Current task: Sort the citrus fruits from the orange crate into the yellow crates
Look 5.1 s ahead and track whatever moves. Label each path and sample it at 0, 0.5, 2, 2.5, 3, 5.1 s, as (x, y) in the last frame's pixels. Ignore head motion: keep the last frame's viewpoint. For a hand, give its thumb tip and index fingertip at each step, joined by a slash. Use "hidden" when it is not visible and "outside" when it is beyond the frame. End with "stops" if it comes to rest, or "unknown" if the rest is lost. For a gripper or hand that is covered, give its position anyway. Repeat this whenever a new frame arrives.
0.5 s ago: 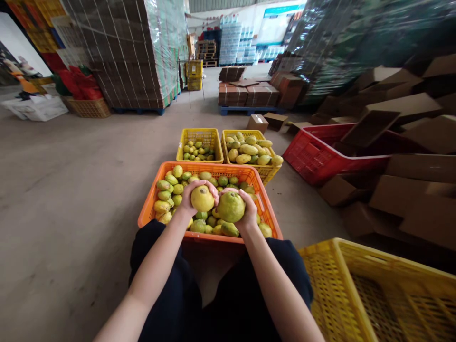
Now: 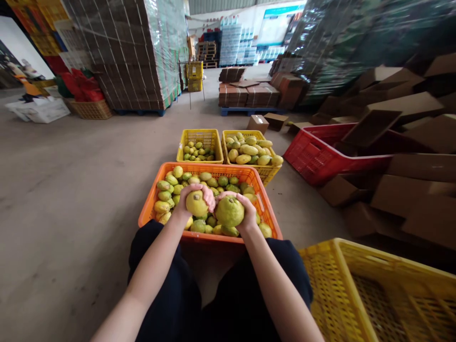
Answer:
large round green citrus: (229, 212) (233, 219) (235, 195) (244, 194) (284, 201) (273, 151)
smooth yellow citrus: (197, 202) (191, 212) (207, 194) (212, 205) (205, 215) hidden
left hand: (201, 185)/(198, 199) (199, 191)/(191, 208) (203, 179)/(202, 180) (206, 189)/(215, 188) (215, 191)/(210, 193) unknown
right hand: (236, 193)/(221, 198) (239, 202)/(220, 211) (246, 185)/(240, 175) (252, 184)/(246, 174) (294, 190)/(287, 179) (278, 147)/(280, 150)

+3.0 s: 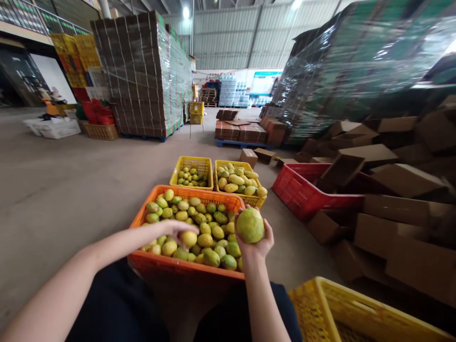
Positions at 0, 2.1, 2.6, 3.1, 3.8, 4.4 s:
large round green citrus: (249, 226) (257, 182) stops
smooth yellow citrus: (187, 238) hidden hidden (174, 245) (173, 248) (172, 250)
right hand: (261, 218)/(257, 208) (262, 180)/(264, 182) unknown

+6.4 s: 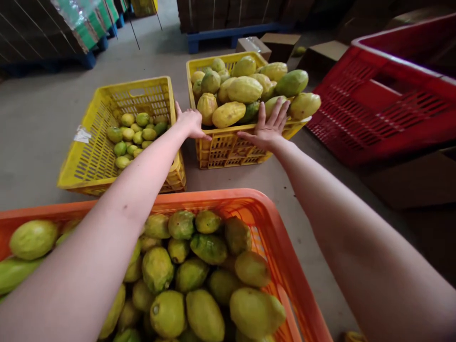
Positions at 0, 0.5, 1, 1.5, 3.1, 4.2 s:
yellow crate full of large citrus: (244, 109) (246, 93) (246, 80) (245, 80) (239, 73) (239, 73)
empty yellow crate: hidden hidden hidden hidden outside (346, 209)
left hand: (212, 140)/(198, 114) (216, 122)/(214, 90) (223, 101)/(221, 80) (179, 152)/(173, 156) unknown
right hand: (235, 129)/(259, 102) (236, 110)/(261, 83) (238, 95)/(258, 75) (236, 95)/(251, 82) unknown

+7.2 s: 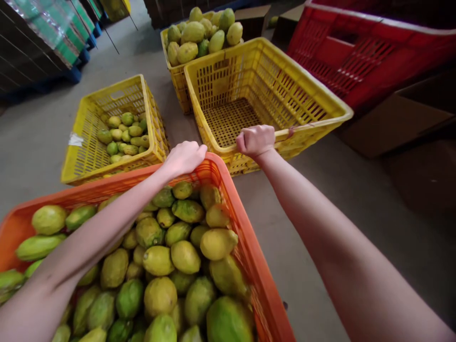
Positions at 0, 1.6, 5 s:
empty yellow crate: (253, 103) hidden (161, 127)
left hand: (202, 148)/(197, 157) (113, 160)/(121, 169) outside

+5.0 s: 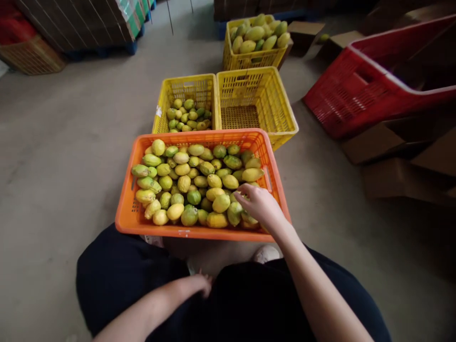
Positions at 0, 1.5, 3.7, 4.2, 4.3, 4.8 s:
oval green citrus: (253, 198) (253, 198) (253, 198) (246, 193) (273, 179) (293, 187)
right hand: (237, 190)/(238, 193) (251, 189)/(251, 191) (223, 233)/(223, 225) (238, 204)/(242, 191) (287, 189)/(276, 184) (318, 185)/(295, 184)

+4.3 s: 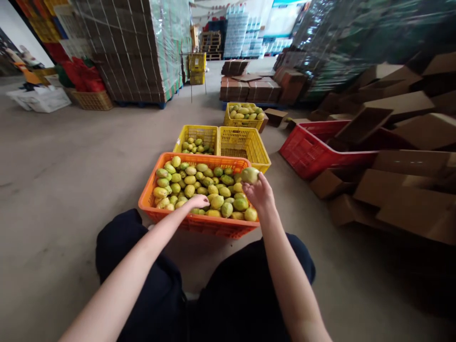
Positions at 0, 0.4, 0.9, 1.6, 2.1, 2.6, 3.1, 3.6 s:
oval green citrus: (250, 176) (262, 184) (217, 196) (218, 203) (212, 182) (218, 185) (213, 184) (219, 191)
bumpy oblong yellow citrus: (213, 213) (213, 214) (185, 188) (201, 188) (195, 183) (200, 189) (197, 178) (185, 180)
left hand: (212, 205)/(210, 207) (223, 205)/(214, 208) (182, 175)/(195, 189) (199, 185)/(200, 183) (204, 194)/(198, 177) (200, 195)/(201, 177) (197, 182)/(191, 168) (178, 168)/(189, 173)
right hand: (254, 173)/(250, 174) (269, 176)/(261, 178) (218, 189)/(217, 191) (214, 197)/(217, 195) (210, 185)/(213, 175) (210, 190)/(220, 178) (215, 182)/(214, 176) (216, 180)/(214, 184)

